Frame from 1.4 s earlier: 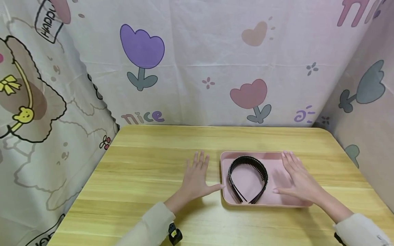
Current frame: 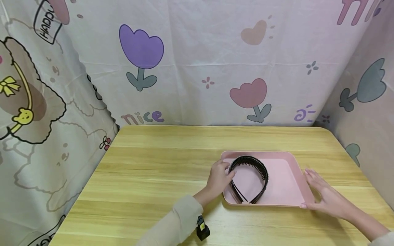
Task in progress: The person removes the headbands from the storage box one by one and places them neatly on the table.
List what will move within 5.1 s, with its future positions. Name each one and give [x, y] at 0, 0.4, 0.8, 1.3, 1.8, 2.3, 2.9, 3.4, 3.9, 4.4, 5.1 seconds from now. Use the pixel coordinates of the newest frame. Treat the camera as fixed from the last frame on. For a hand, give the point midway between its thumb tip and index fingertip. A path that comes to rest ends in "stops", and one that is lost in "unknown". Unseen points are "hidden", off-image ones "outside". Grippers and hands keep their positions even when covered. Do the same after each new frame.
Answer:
black toothed headband: [249, 177] [249, 177] [249, 177] [249, 177] [248, 177] [248, 177] [248, 175] [236, 171] [222, 163] [213, 154] [206, 149]
left hand: [230, 171] [231, 172] [229, 174] [228, 173] [228, 173] [228, 173] [225, 171] [214, 165] [201, 159] [193, 151] [187, 146]

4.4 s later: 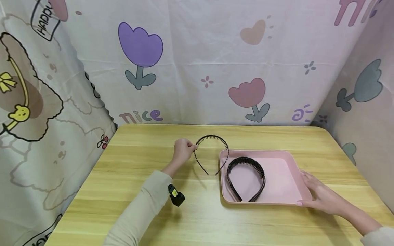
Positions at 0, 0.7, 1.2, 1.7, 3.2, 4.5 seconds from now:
black toothed headband: [212, 153] [205, 148] [204, 146] [204, 151] stops
left hand: [192, 150] [186, 145] [185, 146] [187, 149] [191, 147] [223, 161]

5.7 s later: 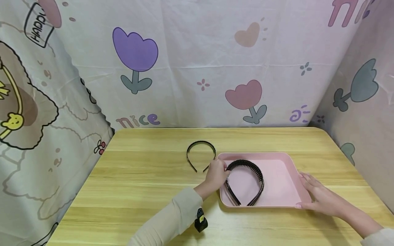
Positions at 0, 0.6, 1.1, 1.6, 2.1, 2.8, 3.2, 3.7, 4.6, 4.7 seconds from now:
black toothed headband: [244, 181] [244, 180] [240, 179] [231, 175] [217, 169] [192, 162] [182, 159] [171, 155] stops
left hand: [224, 175] [226, 171] [221, 168] [213, 166] [199, 160] [175, 155] [164, 153] [153, 150] stops

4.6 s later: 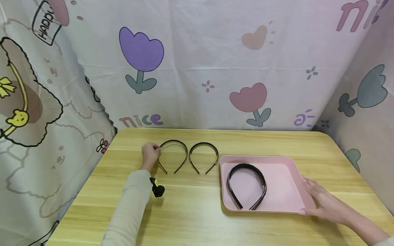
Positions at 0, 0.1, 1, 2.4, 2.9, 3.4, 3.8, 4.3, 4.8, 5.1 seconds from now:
left hand: [155, 150] [155, 150] [153, 149] [199, 153] [213, 156] [228, 160] [236, 165] stops

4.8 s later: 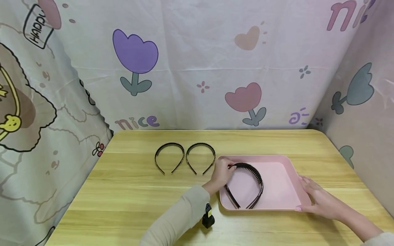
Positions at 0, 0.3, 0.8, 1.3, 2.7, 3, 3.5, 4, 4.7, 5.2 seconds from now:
black toothed headband: [244, 184] [244, 184] [244, 181] [243, 179] [220, 177] [211, 177] [200, 185] [196, 197] [199, 199] [199, 200]
left hand: [233, 167] [233, 167] [234, 163] [235, 160] [210, 158] [201, 159] [189, 167] [184, 179] [187, 183] [188, 183]

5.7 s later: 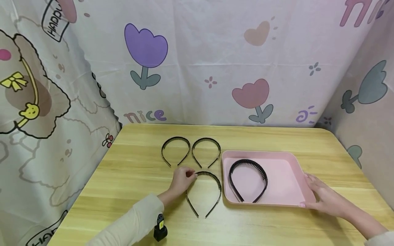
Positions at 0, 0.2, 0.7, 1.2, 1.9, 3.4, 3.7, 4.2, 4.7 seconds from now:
left hand: [192, 175] [192, 172] [202, 162] [218, 158] [239, 158] [238, 162] [239, 161] [241, 158] [238, 154]

